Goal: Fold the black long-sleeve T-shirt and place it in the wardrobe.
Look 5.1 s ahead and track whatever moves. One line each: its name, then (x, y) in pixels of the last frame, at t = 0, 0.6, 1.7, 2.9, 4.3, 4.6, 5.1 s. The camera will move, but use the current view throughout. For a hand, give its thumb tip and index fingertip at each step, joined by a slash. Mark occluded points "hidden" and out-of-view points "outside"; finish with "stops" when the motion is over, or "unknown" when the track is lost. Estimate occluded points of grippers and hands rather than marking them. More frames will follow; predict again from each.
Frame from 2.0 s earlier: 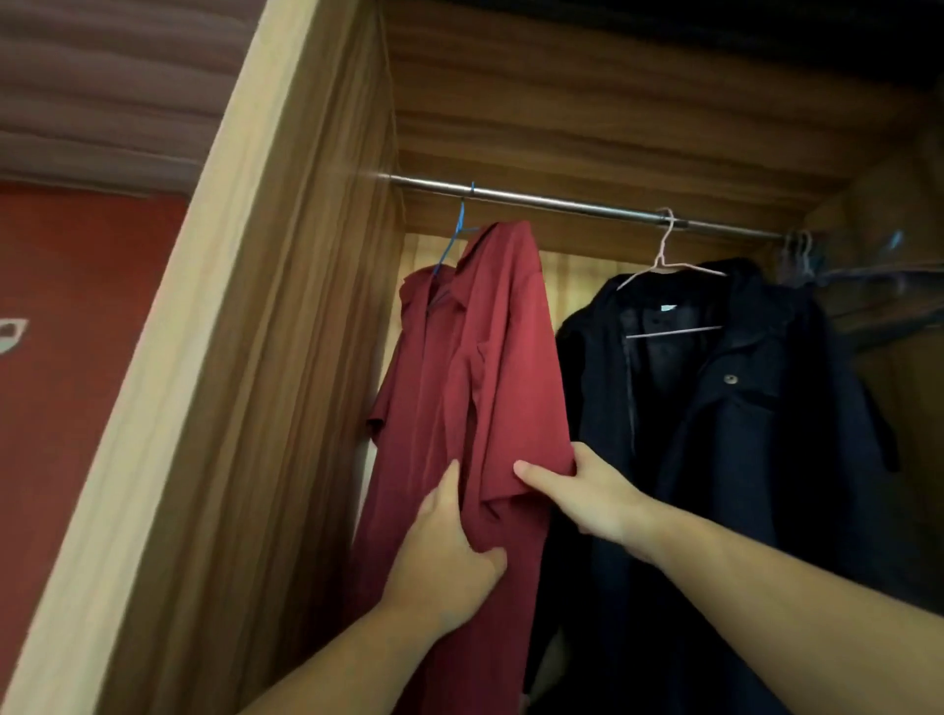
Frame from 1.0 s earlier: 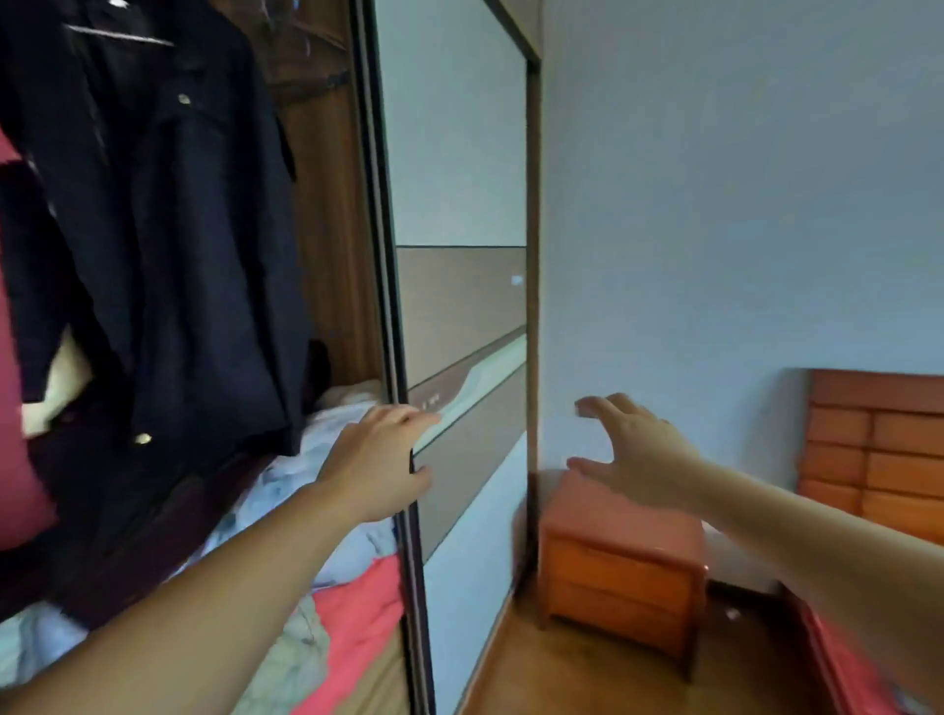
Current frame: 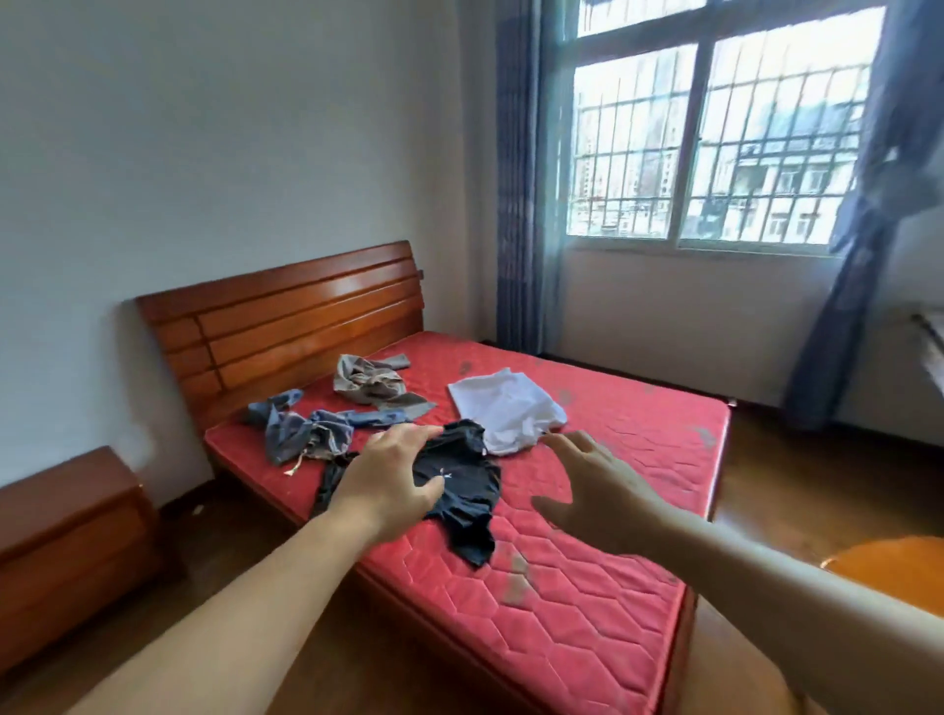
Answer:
black long-sleeve T-shirt: (440, 479) (440, 479) (440, 479) (440, 479) (421, 486) (459, 464) (520, 337)
left hand: (443, 475)/(441, 424) (551, 562)/(553, 512) (447, 416)/(450, 403) (465, 455)/(482, 447) (456, 488)/(455, 490) (459, 436)/(457, 438) (504, 293)/(491, 296)
right hand: (529, 499)/(538, 435) (642, 583)/(663, 523) (502, 420)/(516, 405) (485, 472)/(499, 464) (483, 468)/(482, 467) (540, 426)/(535, 425) (593, 297)/(588, 302)

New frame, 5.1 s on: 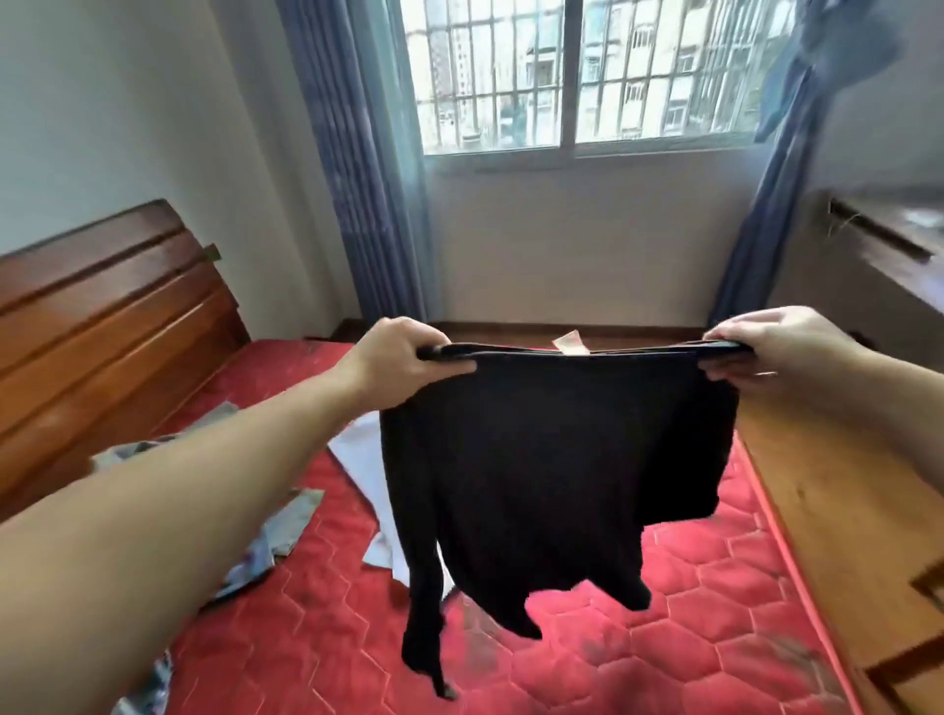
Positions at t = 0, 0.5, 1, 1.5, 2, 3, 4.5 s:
black long-sleeve T-shirt: (546, 472) (682, 490) (705, 491) (675, 369) (683, 295) outside (661, 697)
left hand: (471, 363)/(432, 376) (517, 354)/(483, 380) (548, 386)/(522, 414) (551, 372)/(546, 370) (563, 346)/(556, 346) outside outside/(721, 709)
right hand: (716, 326)/(702, 341) (792, 399)/(798, 417) (804, 417)/(816, 454) (784, 404)/(783, 414) (797, 329)/(823, 368) outside outside

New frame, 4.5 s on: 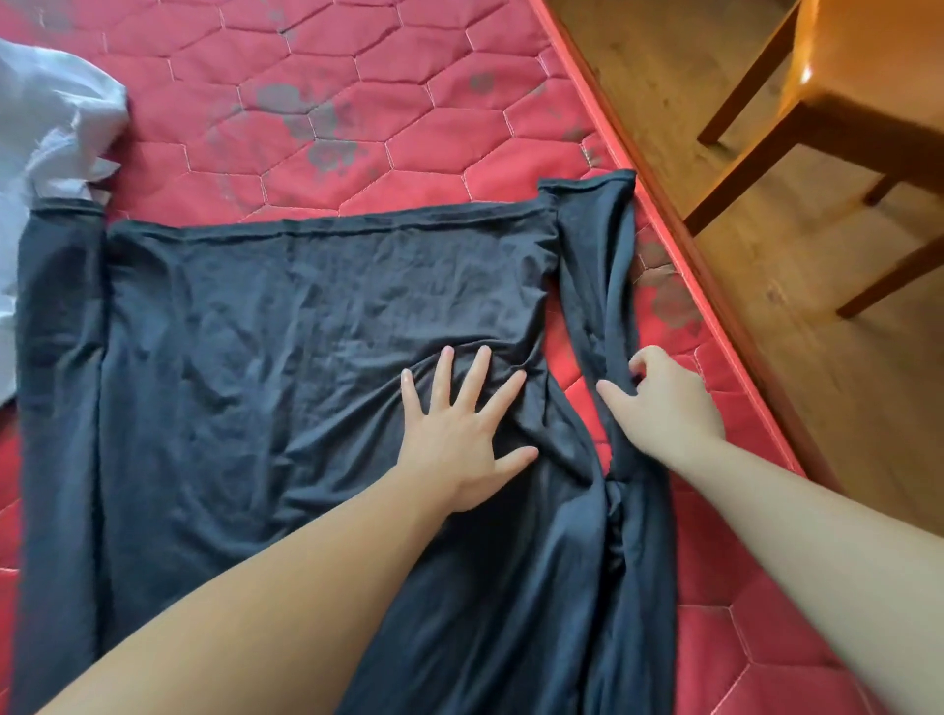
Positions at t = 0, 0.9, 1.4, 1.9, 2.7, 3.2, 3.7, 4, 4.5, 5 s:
black long-sleeve T-shirt: (347, 450) (334, 463) (332, 497) (328, 477) (326, 506) (323, 503) (323, 489) (321, 473) (341, 447) (336, 441)
left hand: (538, 442)/(520, 367) (570, 423)/(592, 395) (424, 334)/(437, 319) (507, 438)/(509, 451) (529, 447)/(567, 466) (520, 487)/(535, 438) (476, 481)/(477, 447) (452, 385)/(448, 390) (364, 281)/(342, 301) (334, 298)/(320, 252)
right hand: (601, 382)/(627, 379) (602, 349)/(568, 369) (420, 179)/(400, 164) (552, 483)/(572, 470) (572, 518)/(551, 522) (593, 556)/(666, 593) (624, 567)/(693, 602) (522, 412)/(560, 431) (352, 245)/(360, 240) (346, 303)/(342, 249)

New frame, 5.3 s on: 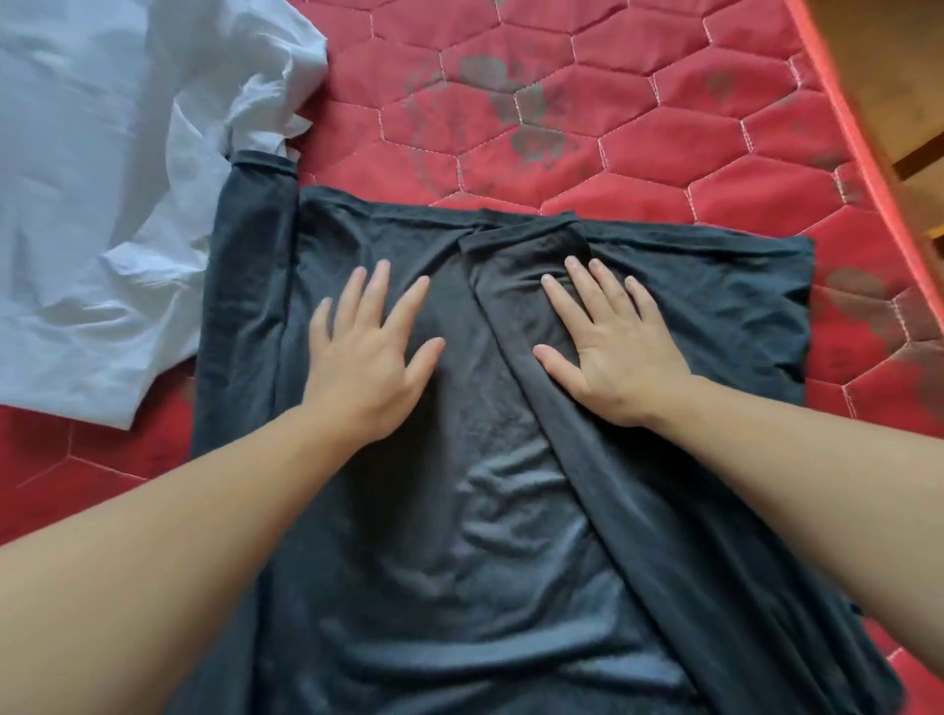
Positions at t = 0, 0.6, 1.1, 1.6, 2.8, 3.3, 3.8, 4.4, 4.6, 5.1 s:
black long-sleeve T-shirt: (516, 479) (424, 525) (318, 589) (352, 702) outside (539, 625) (539, 590) (535, 606) (525, 608) (529, 594)
left hand: (434, 339)/(419, 275) (216, 409)/(212, 375) (137, 410)/(149, 385) (227, 288)/(259, 256) (458, 691)/(428, 680) (336, 661)/(341, 628) (361, 637)/(370, 561) (265, 665)/(272, 659) (253, 704)/(268, 703) outside
right hand: (541, 348)/(550, 279) (330, 360)/(347, 337) (196, 315)/(131, 341) (253, 345)/(267, 353) (811, 366)/(762, 309) (703, 449)/(720, 446) (629, 452)/(624, 446) (556, 396)/(541, 428) (472, 363)/(463, 353) (503, 528)/(486, 518)

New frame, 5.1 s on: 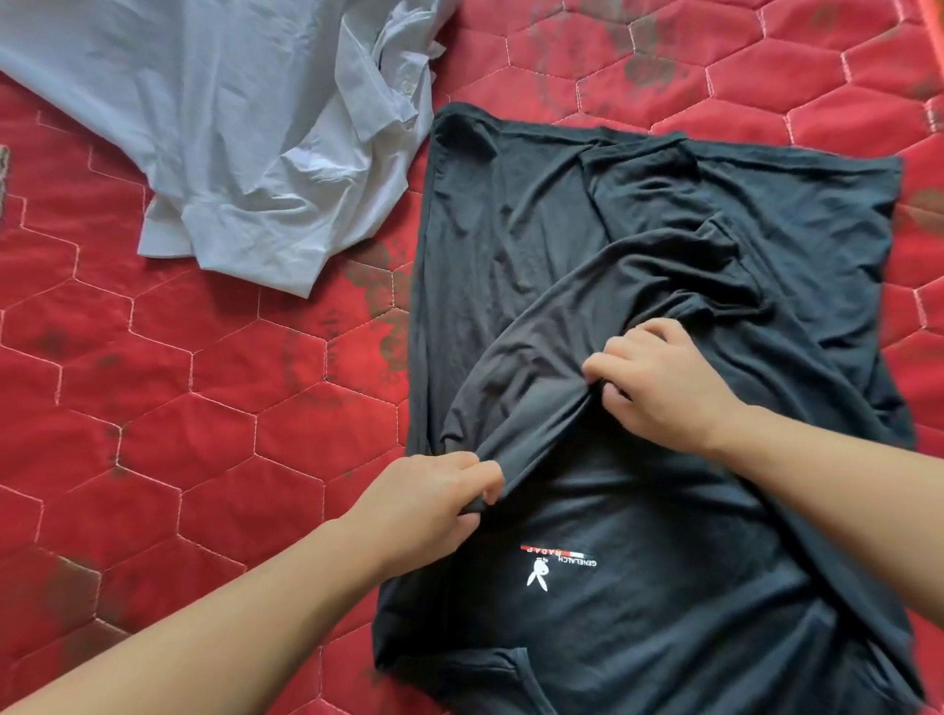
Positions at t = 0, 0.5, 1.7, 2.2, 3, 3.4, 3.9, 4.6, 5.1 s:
black long-sleeve T-shirt: (649, 420) (646, 419) (652, 376) (663, 406) (611, 462) (611, 468) (625, 483) (626, 480) (617, 480)
left hand: (463, 515)/(491, 498) (394, 525)/(425, 506) (444, 332)/(439, 336) (468, 392)/(464, 383) (355, 413)/(381, 413) (358, 453)/(382, 454) (457, 552)/(459, 536) (424, 442)/(422, 439) (404, 419)/(412, 434)
right hand: (618, 383)/(603, 377) (619, 392)/(611, 388) (769, 126)/(766, 134) (582, 340)/(579, 285) (463, 629)/(447, 652) (419, 695)/outside (437, 611)/(459, 659) (516, 434)/(508, 434) (483, 433)/(469, 414)

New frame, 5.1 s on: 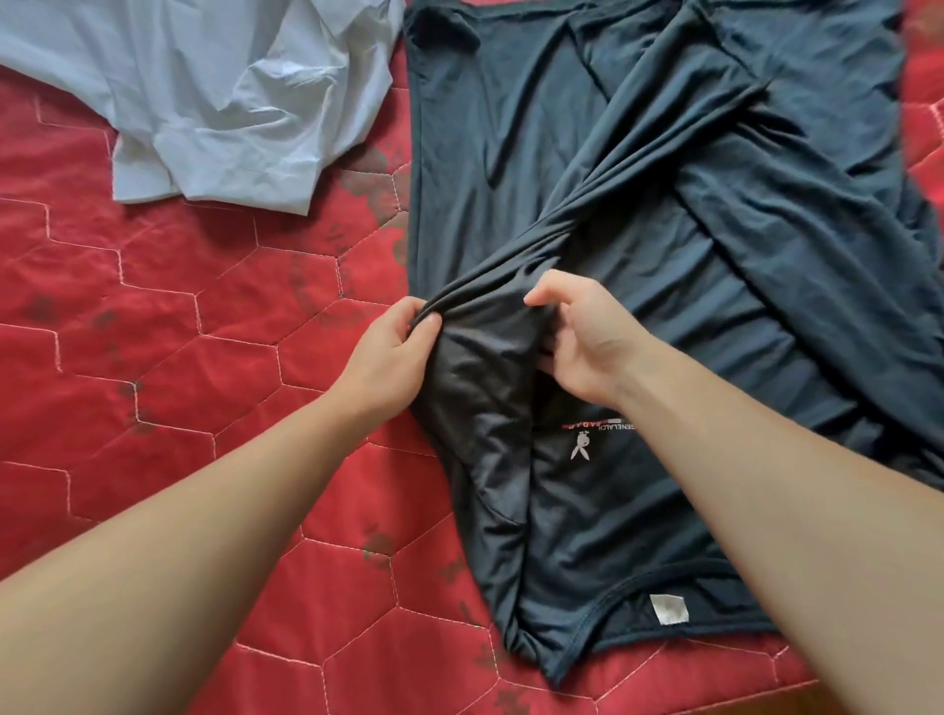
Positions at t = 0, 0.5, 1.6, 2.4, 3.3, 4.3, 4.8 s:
black long-sleeve T-shirt: (671, 324) (670, 322) (656, 280) (645, 291) (652, 312) (656, 281) (648, 207)
left hand: (435, 315)/(447, 327) (471, 314)/(452, 320) (532, 140)/(568, 163) (578, 170)/(569, 177) (614, 641)/(578, 549) (554, 182)/(581, 187) outside
right hand: (523, 305)/(505, 290) (547, 298)/(572, 321) (671, 99)/(669, 63) (736, 31)/(745, 67) (760, 633)/(759, 563) outside/(941, 246) outside

